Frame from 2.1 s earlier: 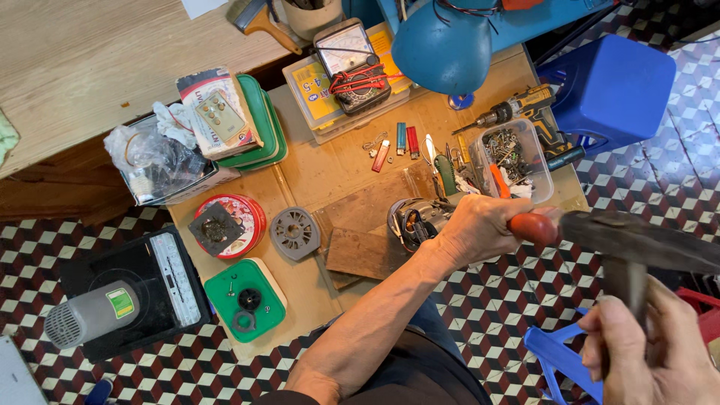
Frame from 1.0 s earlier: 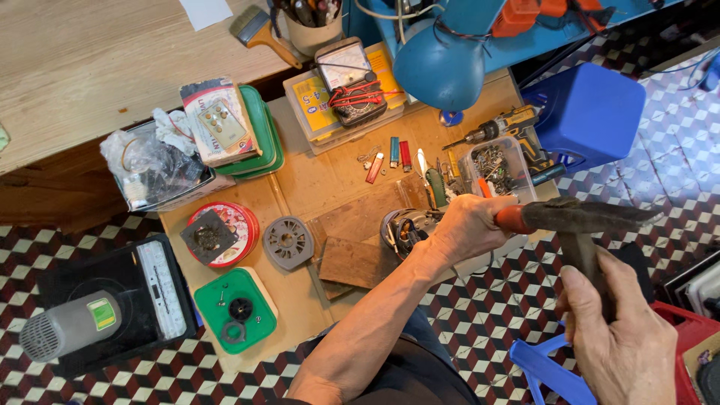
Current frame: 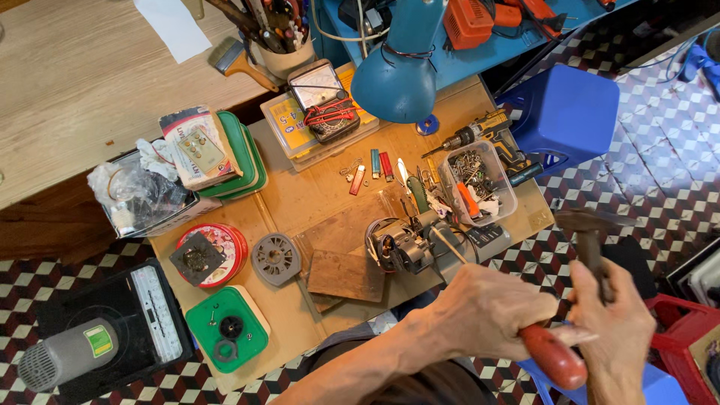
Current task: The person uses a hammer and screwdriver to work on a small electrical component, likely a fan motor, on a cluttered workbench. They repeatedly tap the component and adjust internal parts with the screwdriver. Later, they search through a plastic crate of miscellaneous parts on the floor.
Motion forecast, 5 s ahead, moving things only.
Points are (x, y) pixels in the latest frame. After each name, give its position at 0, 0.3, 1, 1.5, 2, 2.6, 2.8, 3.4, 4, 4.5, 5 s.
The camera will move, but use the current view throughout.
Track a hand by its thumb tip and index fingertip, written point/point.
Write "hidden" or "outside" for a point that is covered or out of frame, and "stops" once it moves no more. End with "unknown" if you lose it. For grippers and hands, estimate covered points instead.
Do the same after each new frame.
hammer with wooden handle: (589, 250) (496, 207) stops
red-handled screwdriver: (506, 306) (325, 251) (436, 270) (497, 288) (493, 295) (496, 296) (500, 299) (493, 296) (499, 293) stops
fan motor on grey base: (403, 245) (403, 245) (403, 245) (399, 251) (411, 260) (415, 261) stops
left hand: (566, 335)/(516, 322) (343, 233)/(335, 242) (476, 291)/(482, 275) (414, 267)/(373, 219) (431, 280)/(390, 233) (434, 281)/(394, 235) stops
right hand: (579, 269)/(587, 262) (491, 217)/(503, 214) (483, 314)/(478, 283) (515, 313)/(516, 293) (507, 310)/(505, 297) (512, 310)/(509, 300) (517, 315)/(511, 303) (509, 312)/(505, 295) (513, 305)/(509, 292) (521, 309)/(522, 302) (518, 310)/(513, 298)

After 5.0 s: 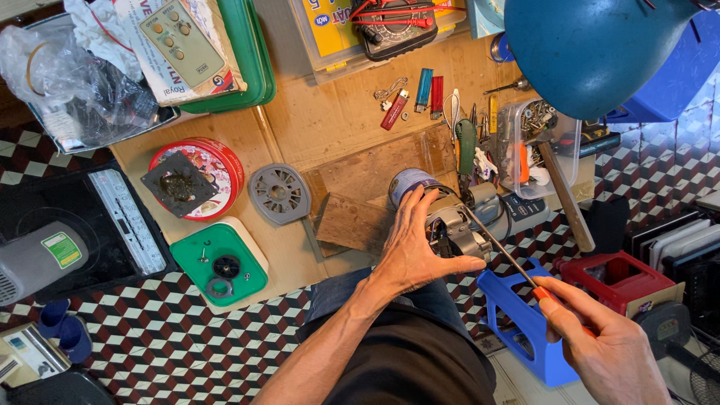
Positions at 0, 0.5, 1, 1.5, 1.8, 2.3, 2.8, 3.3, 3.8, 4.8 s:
red-handled screwdriver: (532, 283) (531, 283) (529, 283) (530, 283) (535, 282) (536, 284) (538, 289) (540, 299) stops
left hand: (477, 271)/(435, 191) (478, 271)/(435, 190) (476, 270)/(434, 190) (478, 270)/(436, 191) (478, 270)/(436, 190) (480, 256)/(438, 188) (484, 260)/(438, 188) (488, 266)/(443, 193) stops
right hand: (550, 308)/(542, 286) (553, 308)/(545, 291) (547, 300)/(546, 286) (546, 307)/(547, 284) (551, 309)/(548, 285) (547, 304)/(542, 285) (555, 292)/(536, 277) (555, 299)/(539, 292) stops

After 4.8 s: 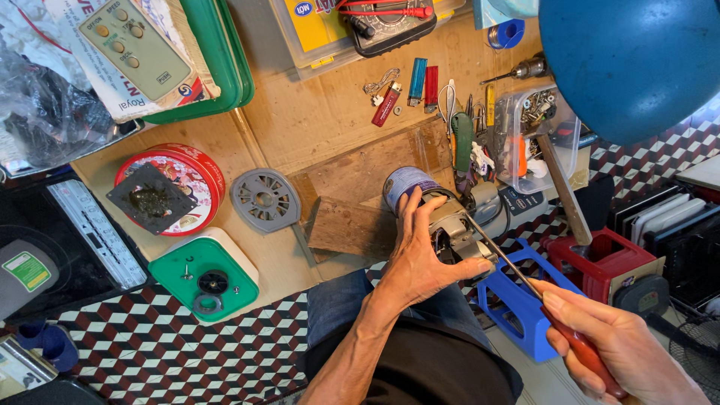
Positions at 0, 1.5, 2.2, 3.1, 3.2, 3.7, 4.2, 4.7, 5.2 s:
red-handled screwdriver: (536, 292) (533, 299) (523, 290) (505, 119) (501, 112) (482, 106) (514, 127) (506, 120) (503, 121)
fan motor on grey base: (457, 235) (456, 240) (448, 230) (412, 207) (409, 203) (410, 190) (411, 200) stops
left hand: (486, 273)/(439, 196) (488, 276)/(441, 199) (473, 261)/(434, 189) (440, 206)/(362, 199) (434, 200)/(362, 190) (442, 190)/(370, 171) (438, 203)/(369, 184) (444, 213)/(367, 192) (385, 245)/(340, 232)
right hand: (555, 297)/(535, 292) (543, 314)/(536, 301) (532, 296)/(516, 286) (509, 130)/(503, 112) (506, 121)/(499, 103) (496, 123)/(488, 101) (492, 138)/(490, 117) (531, 124)/(531, 105) (507, 130)/(505, 114)

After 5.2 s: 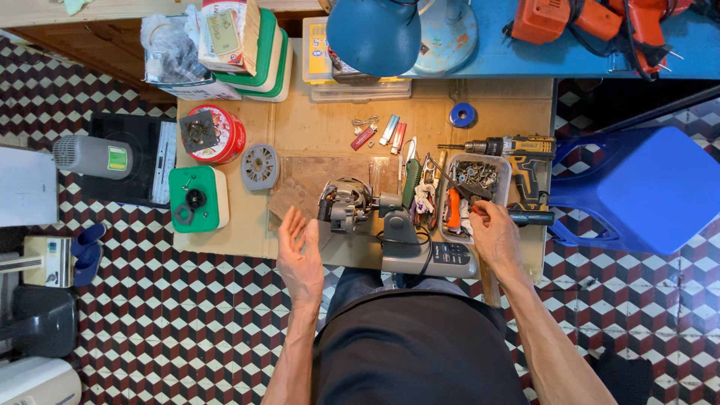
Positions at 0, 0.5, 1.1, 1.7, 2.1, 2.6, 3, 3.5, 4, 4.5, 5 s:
red-handled screwdriver: (467, 202) (466, 204) (462, 192) (464, 187) (459, 194) stops
purple-handled screwdriver: hidden hidden hidden hidden hidden hidden hidden hidden hidden (446, 215) (397, 284)
fan motor on grey base: (347, 207) (347, 207) (347, 207) (347, 207) (347, 207) (347, 207) (347, 207) (347, 207) (347, 207) (347, 207) (362, 230)
small crumpled white rag: (424, 199) (424, 199) (424, 199) (424, 199) (424, 199) (423, 192) (421, 188) (419, 183) (417, 178) (410, 178) (410, 178)
left hand: (313, 225)/(293, 209) (299, 228)/(317, 223) (309, 246)/(318, 239) (297, 224)/(311, 215) (315, 248)/(321, 240) (348, 261)/(348, 255) (337, 274)/(338, 268) (340, 277)/(341, 272) (342, 277)/(344, 271) (318, 212)/(312, 194) (372, 264)/(369, 205)
right hand: (473, 214)/(478, 204) (454, 210)/(458, 215) (435, 200)/(456, 203) (474, 201)/(475, 206) (497, 236)/(503, 238) (414, 205)/(416, 208) (401, 207)/(410, 206) (400, 204)/(416, 201) (405, 191)/(422, 197) (456, 246)/(458, 218) (394, 297)/(403, 282)

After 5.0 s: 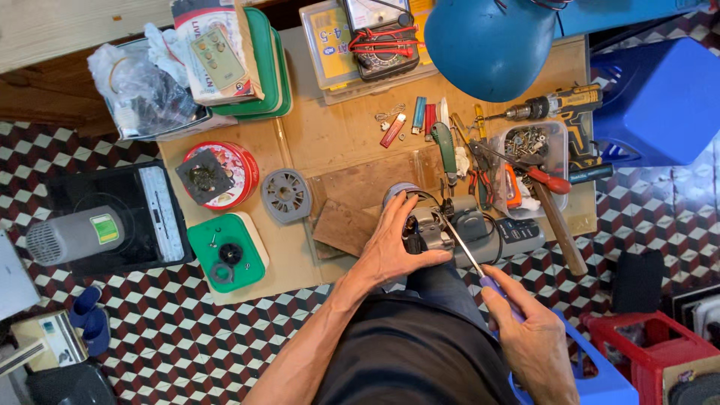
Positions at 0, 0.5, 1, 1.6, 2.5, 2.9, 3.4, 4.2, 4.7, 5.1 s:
purple-handled screwdriver: (481, 276) (480, 274) (481, 276) (483, 277) (473, 271) (483, 277) (483, 280) (482, 275) (491, 280) (500, 269)
fan motor on grey base: (428, 231) (430, 234) (431, 235) (432, 238) stops
left hand: (442, 260)/(411, 196) (450, 270)/(418, 203) (450, 273)/(419, 204) unknown
right hand: (486, 291)/(484, 270) (482, 286)/(484, 272) (485, 290)/(488, 274) (486, 294)/(489, 275) (470, 297)/(470, 265) (485, 294)/(489, 272) (480, 295)/(486, 270) (481, 290)/(488, 267) (488, 288)/(493, 275) (507, 275)/(496, 266)

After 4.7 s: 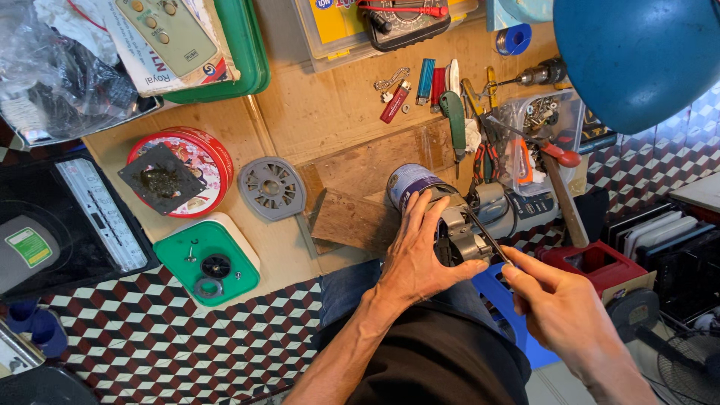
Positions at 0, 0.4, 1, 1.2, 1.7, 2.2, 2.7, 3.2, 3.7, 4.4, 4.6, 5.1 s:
hammer with wooden handle: (561, 191) (561, 191) (561, 191) (561, 191) (561, 191) (561, 191) (561, 191) (561, 191) (561, 191) (561, 191) (561, 191) (541, 159)
red-handled screwdriver: (532, 141) (532, 141) (532, 141) (532, 141) (532, 141) (532, 141) (532, 141) (513, 120) (539, 117) (547, 152) (523, 140) (504, 118)
purple-handled screwdriver: (507, 263) (518, 253) (521, 257) (532, 240) (556, 240) (524, 232) (461, 128) hidden hidden hidden hidden hidden
left hand: (480, 270)/(443, 196) (474, 264)/(438, 191) (503, 223)/(496, 182) (521, 213)/(519, 193) (528, 213)/(534, 208) (448, 211)/(449, 204) (403, 233)/(410, 221) (382, 206)/(388, 192) (406, 199)/(414, 162) (473, 189)/(490, 179) (464, 208)/(477, 192) (454, 230)/(460, 212)
right hand: (507, 274)/(506, 255) (529, 262)/(511, 248) (527, 278)/(520, 251) (532, 263)/(529, 233) (564, 260)/(550, 231) (538, 223)/(508, 229) (473, 151)/(466, 120) (508, 126)/(515, 98) (512, 134)/(518, 125) (501, 168)/(499, 160) (477, 154)/(470, 150) (499, 144)/(502, 125)

